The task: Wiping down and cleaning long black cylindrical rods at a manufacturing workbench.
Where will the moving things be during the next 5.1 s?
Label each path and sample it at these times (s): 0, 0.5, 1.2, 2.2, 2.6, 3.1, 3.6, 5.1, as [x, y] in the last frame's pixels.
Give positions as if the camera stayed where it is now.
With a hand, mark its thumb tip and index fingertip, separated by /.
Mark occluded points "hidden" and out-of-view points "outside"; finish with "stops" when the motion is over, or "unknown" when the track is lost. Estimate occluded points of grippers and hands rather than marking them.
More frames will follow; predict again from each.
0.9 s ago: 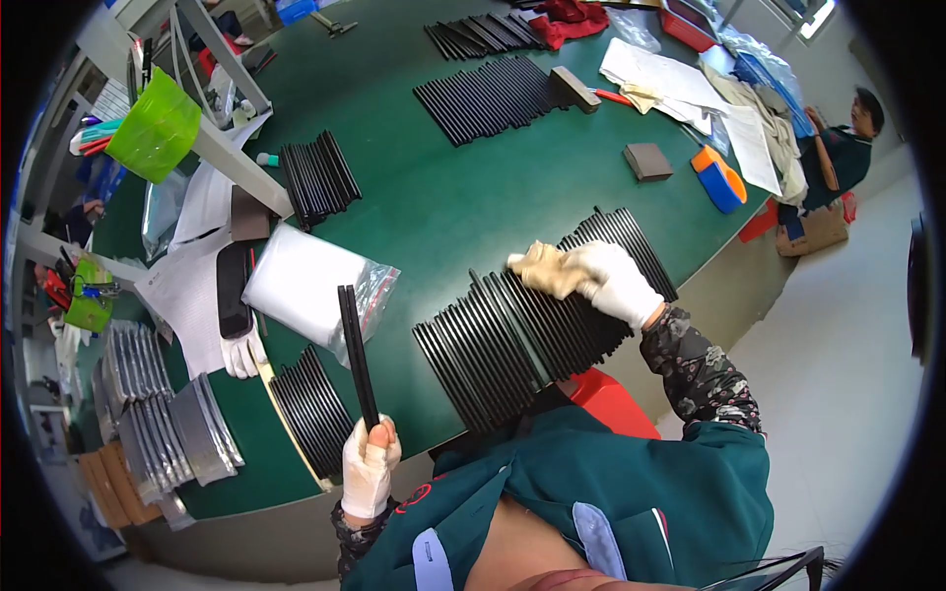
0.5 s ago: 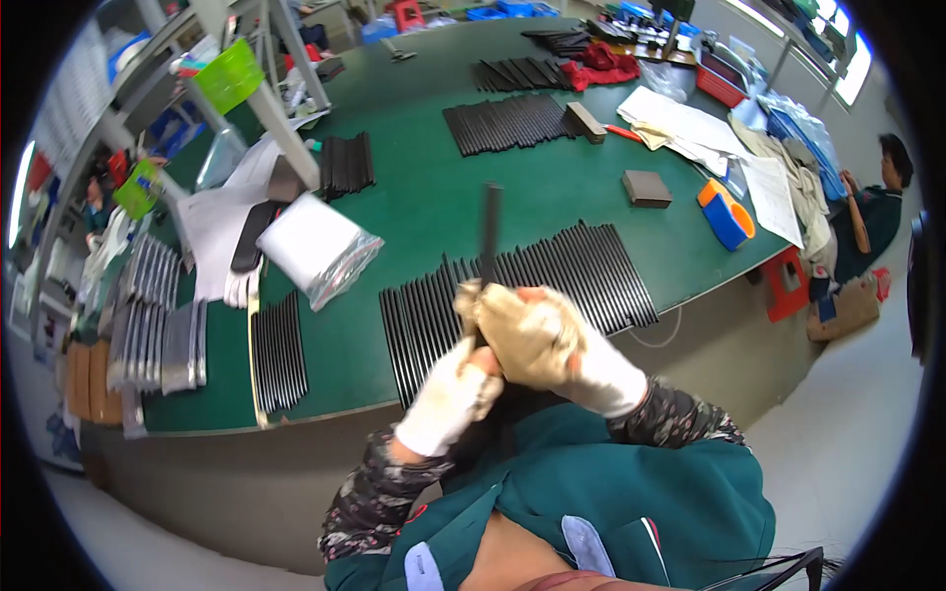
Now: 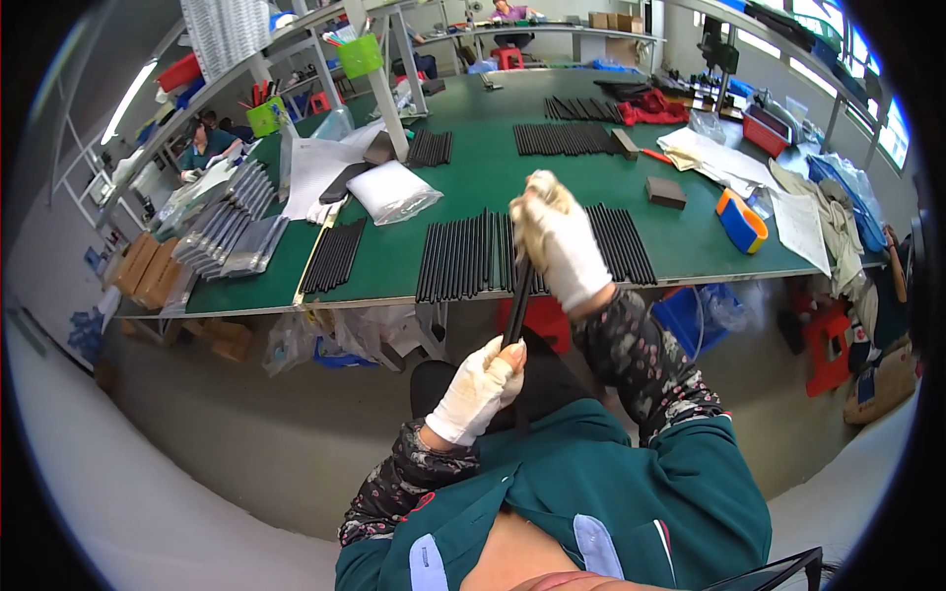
small bunch of black rods: [522, 288] [492, 291] [558, 257] [592, 230] [619, 263] [471, 248] [400, 271] [347, 254]
beige wiping cloth: [532, 214] [689, 235] [706, 237] [606, 273] [672, 179] [683, 241] [697, 246] [452, 258]
left hand: [522, 342]/[522, 364] [486, 354]/[494, 382] [548, 321]/[550, 342] [580, 293]/[585, 312] [592, 317]/[586, 339] [463, 282]/[454, 291] [393, 302]/[385, 304] [456, 327]/[454, 296]
right hand: [522, 200]/[520, 189] [669, 240]/[691, 221] [691, 236]/[703, 227] [596, 280]/[585, 260] [679, 163]/[682, 171] [673, 247]/[683, 224] [688, 255]/[696, 229] [463, 272]/[440, 250]

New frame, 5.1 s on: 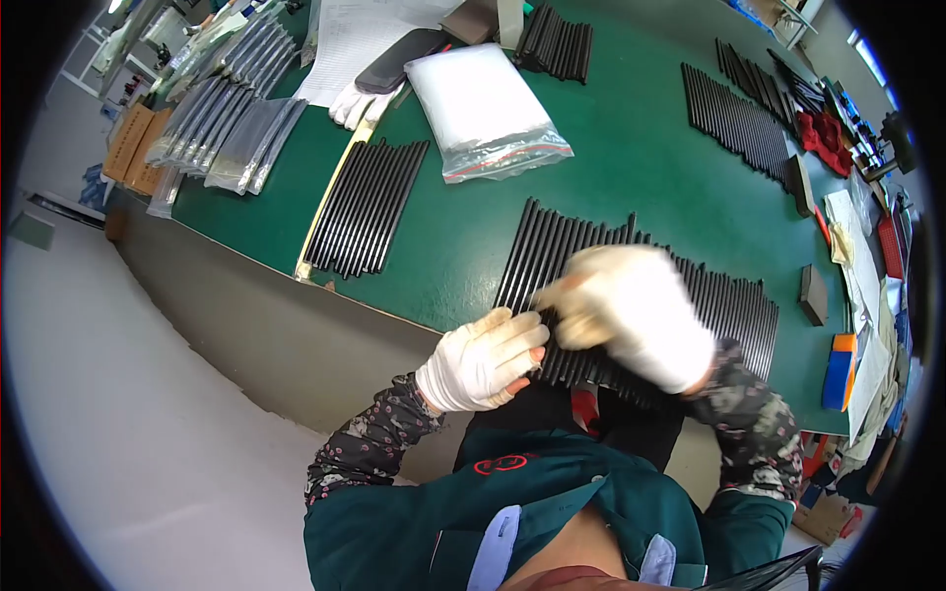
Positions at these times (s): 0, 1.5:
beige wiping cloth: [573, 307] [718, 189]
left hand: [536, 387]/[550, 346] [570, 414]/[586, 360]
right hand: [579, 334]/[562, 291] [733, 200]/[711, 171]

